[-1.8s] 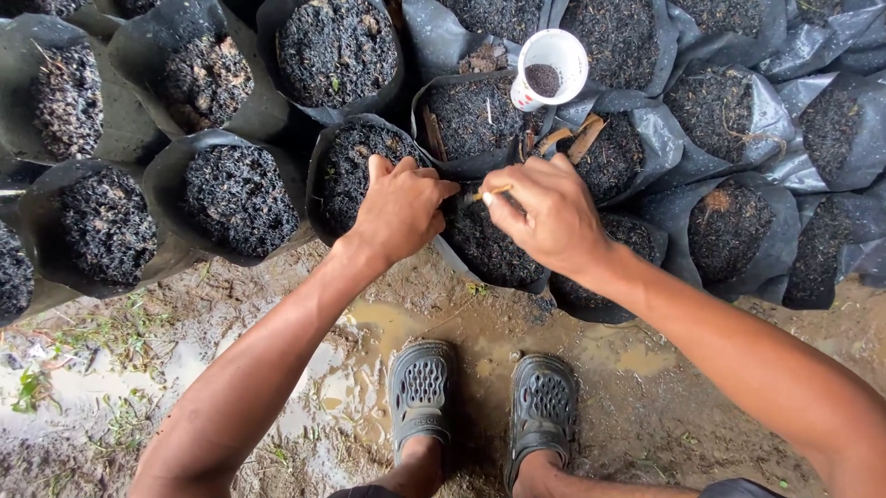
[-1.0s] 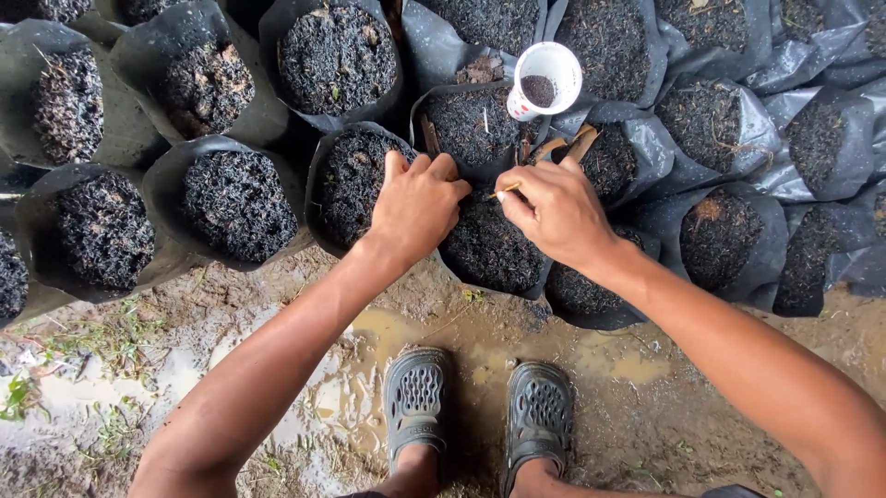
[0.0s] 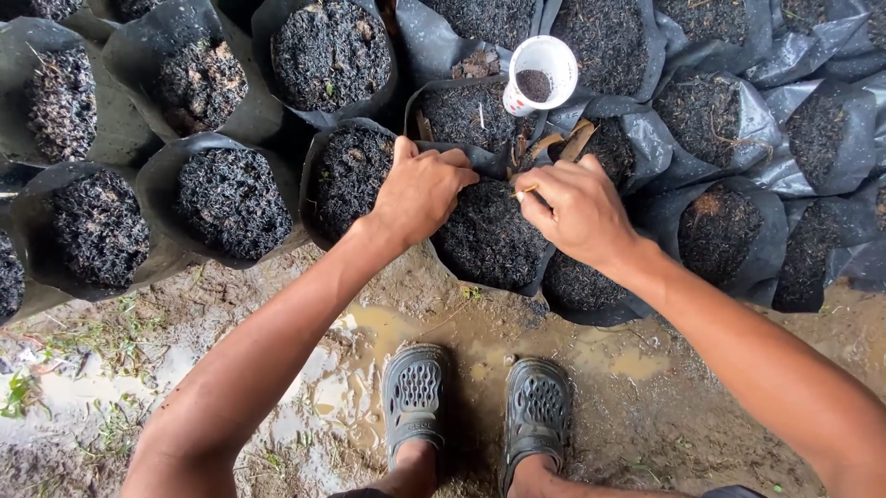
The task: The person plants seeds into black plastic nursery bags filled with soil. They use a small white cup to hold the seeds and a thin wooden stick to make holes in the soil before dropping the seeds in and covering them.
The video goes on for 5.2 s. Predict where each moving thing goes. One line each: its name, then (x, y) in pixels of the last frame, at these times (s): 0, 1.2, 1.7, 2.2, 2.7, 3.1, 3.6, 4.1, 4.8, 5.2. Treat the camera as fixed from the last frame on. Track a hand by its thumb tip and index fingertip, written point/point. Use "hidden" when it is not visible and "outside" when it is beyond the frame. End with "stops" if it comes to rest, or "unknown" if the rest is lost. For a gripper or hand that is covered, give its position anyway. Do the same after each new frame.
thin wooden stick: (523, 192) (521, 202) (596, 210) (585, 207) (568, 201) (553, 196) (543, 194) (569, 205) (580, 217) (579, 223)
left hand: (450, 191)/(469, 192) (448, 191)/(469, 187) (518, 188)/(532, 182) (532, 184)/(538, 181) (530, 184)/(534, 180) (534, 184)/(534, 184) (531, 183)/(527, 186) (534, 198)/(539, 191) (548, 205)/(553, 197) (548, 203)/(550, 197)
right hand: (523, 194)/(517, 190) (521, 204)/(509, 199) (594, 210)/(587, 204) (582, 205)/(572, 202) (567, 199)/(556, 196) (551, 200)/(541, 196) (547, 195)/(531, 191) (566, 206)/(561, 204) (580, 214)/(573, 216) (574, 224)/(570, 226)

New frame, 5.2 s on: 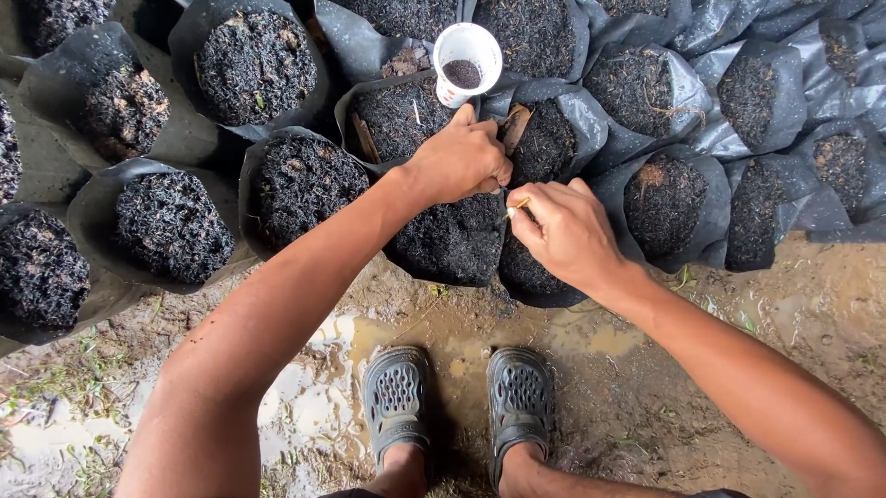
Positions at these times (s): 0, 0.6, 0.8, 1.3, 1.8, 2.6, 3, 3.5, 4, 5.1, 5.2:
thin wooden stick: (518, 206) (500, 220) (505, 195) (478, 203) (466, 182) (444, 195) (463, 197) (490, 182) (503, 187) (504, 201) (492, 222)
left hand: (495, 190)/(496, 184) (490, 188)/(491, 182) (486, 187)/(489, 179) (451, 173)/(450, 166) (446, 166)/(441, 165) (440, 166)/(434, 169) (451, 171)/(448, 167) (452, 170)/(452, 167) (465, 189)/(469, 171) (484, 185)/(479, 178) (483, 185)/(479, 178)
right hand: (513, 208)/(510, 210) (498, 222)/(489, 220) (506, 198)/(495, 192) (480, 204)/(473, 201) (463, 184)/(461, 185) (439, 195)/(445, 203) (461, 197)/(459, 202) (500, 183)/(492, 170) (505, 199)/(497, 190) (500, 204)/(489, 198) (493, 224)/(479, 224)

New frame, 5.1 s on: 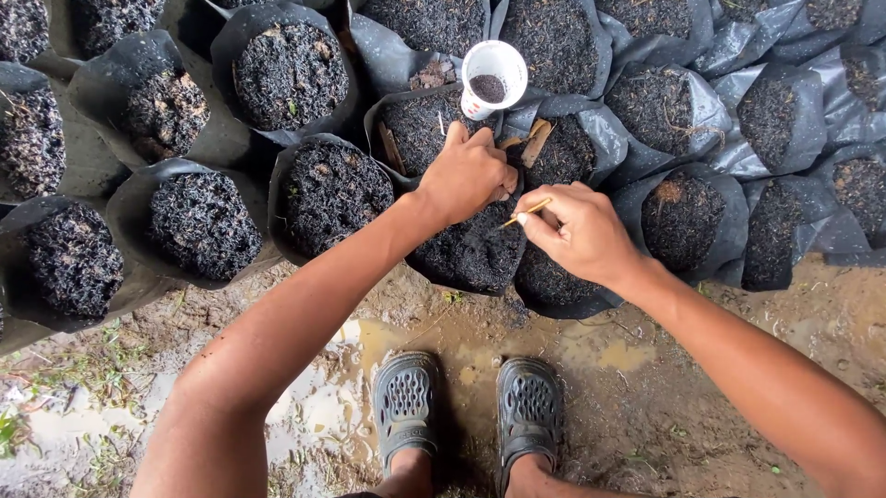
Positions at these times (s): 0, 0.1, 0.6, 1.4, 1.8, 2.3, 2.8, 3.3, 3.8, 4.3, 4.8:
thin wooden stick: (526, 213) (514, 232) (522, 239) (525, 221) (518, 224) (519, 228) (521, 235) (500, 256) (476, 284) hidden hidden
left hand: (503, 197)/(498, 189) (502, 197)/(499, 189) (503, 196)/(500, 190) (495, 330)/(522, 298) (494, 326)/(517, 290) (490, 333)/(519, 298) (482, 346)/(497, 315) (458, 355)/(470, 331) (456, 355)/(470, 329) (410, 341)/(425, 330) (399, 327)/(416, 324)
right hand: (522, 216)/(512, 209) (514, 235)/(501, 234) (517, 243)/(515, 242) (525, 219)/(517, 216) (517, 221)/(514, 222) (518, 222)/(516, 225) (519, 237)/(518, 237) (501, 253)/(496, 258) (478, 285)/(468, 276) (460, 283)/(460, 285) (435, 283)/(433, 280)

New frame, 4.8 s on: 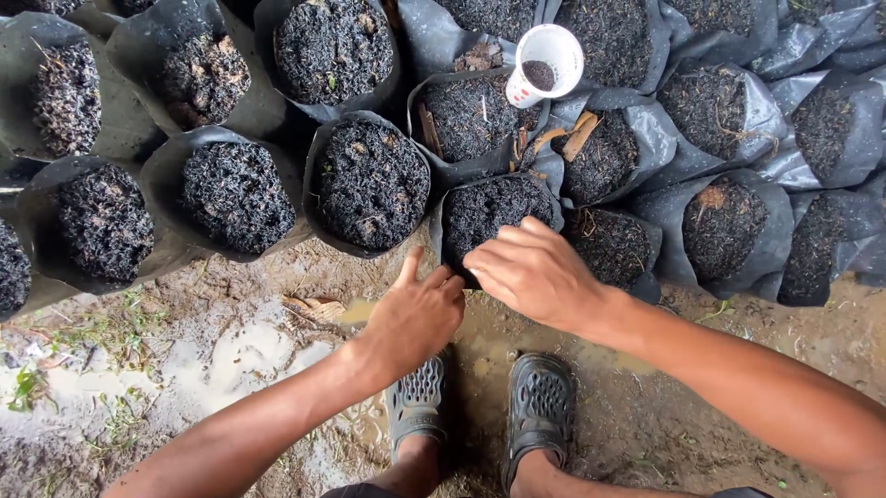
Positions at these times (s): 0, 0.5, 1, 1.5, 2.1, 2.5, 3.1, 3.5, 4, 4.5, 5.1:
thin wooden stick: hidden hidden hidden hidden (491, 188) (526, 187) (542, 228) (524, 251) (510, 235) (540, 212) (575, 237)
left hand: (430, 312)/(446, 310) (414, 298)/(429, 299) (424, 295)/(435, 297) (435, 297)/(440, 293) (439, 313)/(441, 295) (449, 315)/(452, 294) (488, 342)/(501, 315) (488, 343)/(500, 313) (470, 327)/(480, 322) (464, 330)/(470, 333) (507, 344)/(511, 314)
right hand: (473, 271)/(469, 267) (457, 253)/(453, 253) (450, 244)/(447, 244) (461, 209)/(461, 216) (489, 188)/(486, 197) (525, 184)/(524, 190) (540, 229)/(531, 231) (519, 254)/(520, 259) (508, 234)/(497, 236) (536, 216)/(531, 215) (571, 237)/(557, 237)

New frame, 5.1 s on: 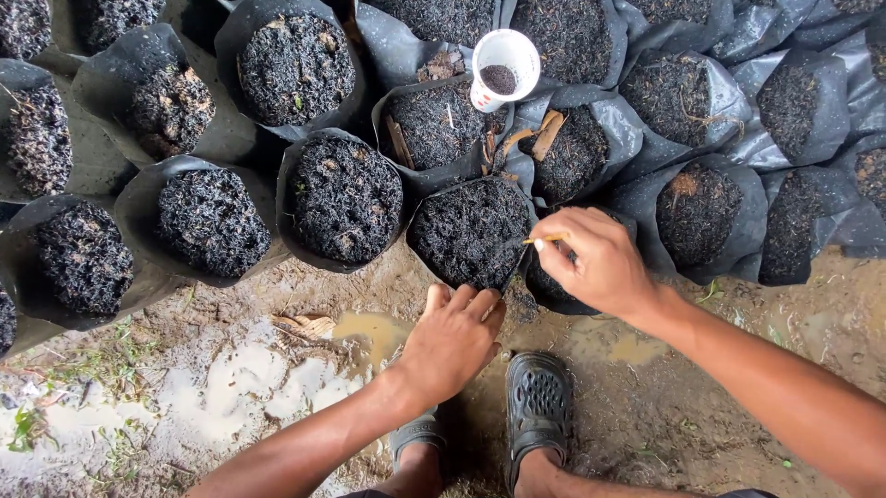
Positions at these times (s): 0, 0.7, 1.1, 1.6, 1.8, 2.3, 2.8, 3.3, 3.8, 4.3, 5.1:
thin wooden stick: (545, 238) (520, 310) (537, 295) (531, 308) (539, 297) (567, 193) (659, 100) (616, 110) hidden hidden hidden
left hand: (493, 348)/(495, 317) (490, 354)/(497, 314) (493, 362)/(496, 317) (496, 363)/(499, 315) (491, 358)/(499, 313) (500, 298)/(504, 275) (561, 192)/(559, 177) (553, 179)/(541, 182) (554, 184)/(553, 195) (566, 108)/(560, 114) (500, 108)/(502, 21)
right hand: (541, 238)/(527, 239) (541, 336)/(529, 326) (551, 307)/(535, 300) (567, 329)/(551, 320) (574, 320)/(562, 312) (584, 198)/(567, 198) (655, 114)/(644, 111) (607, 119)/(594, 125) (610, 73)/(598, 82) (606, 103)/(607, 79) (539, 60)/(539, 52)

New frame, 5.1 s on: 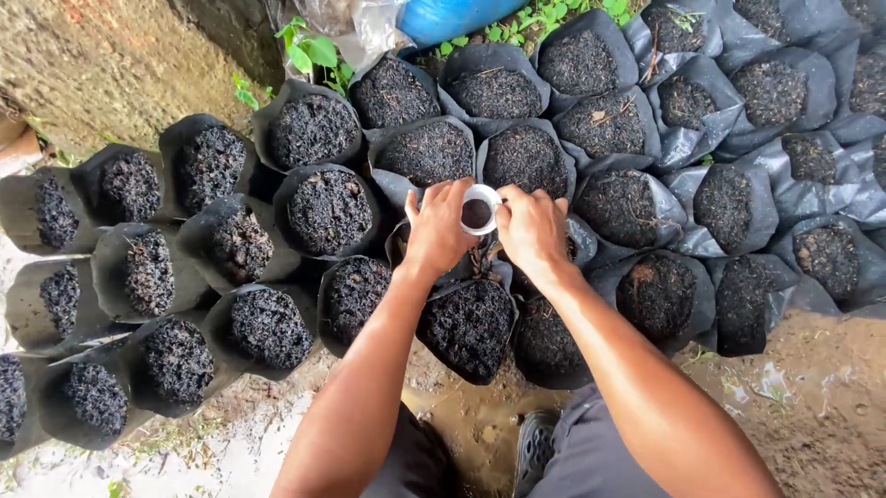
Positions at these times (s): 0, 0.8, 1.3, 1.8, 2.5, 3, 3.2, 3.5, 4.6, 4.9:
small white seed cup: (478, 210) (454, 296) (469, 327) (462, 328) (368, 295) (384, 304) (388, 305) (389, 306) stops
left hand: (474, 240)/(469, 183) (454, 320)/(475, 262) (468, 364)/(481, 313) (458, 363)/(472, 313) (367, 334)/(377, 278) (379, 344)/(394, 284) (380, 345)/(396, 285) (381, 344)/(399, 286) (388, 338)/(400, 282) (391, 339)/(403, 284)
right hand: (498, 207)/(499, 199) (458, 298)/(454, 294) (472, 339)/(470, 332) (463, 333)/(463, 333) (511, 326)/(506, 320) (501, 370)/(513, 380) (486, 375)/(496, 388) (455, 367)/(449, 363) (457, 358)/(469, 354) (461, 336)/(450, 332)

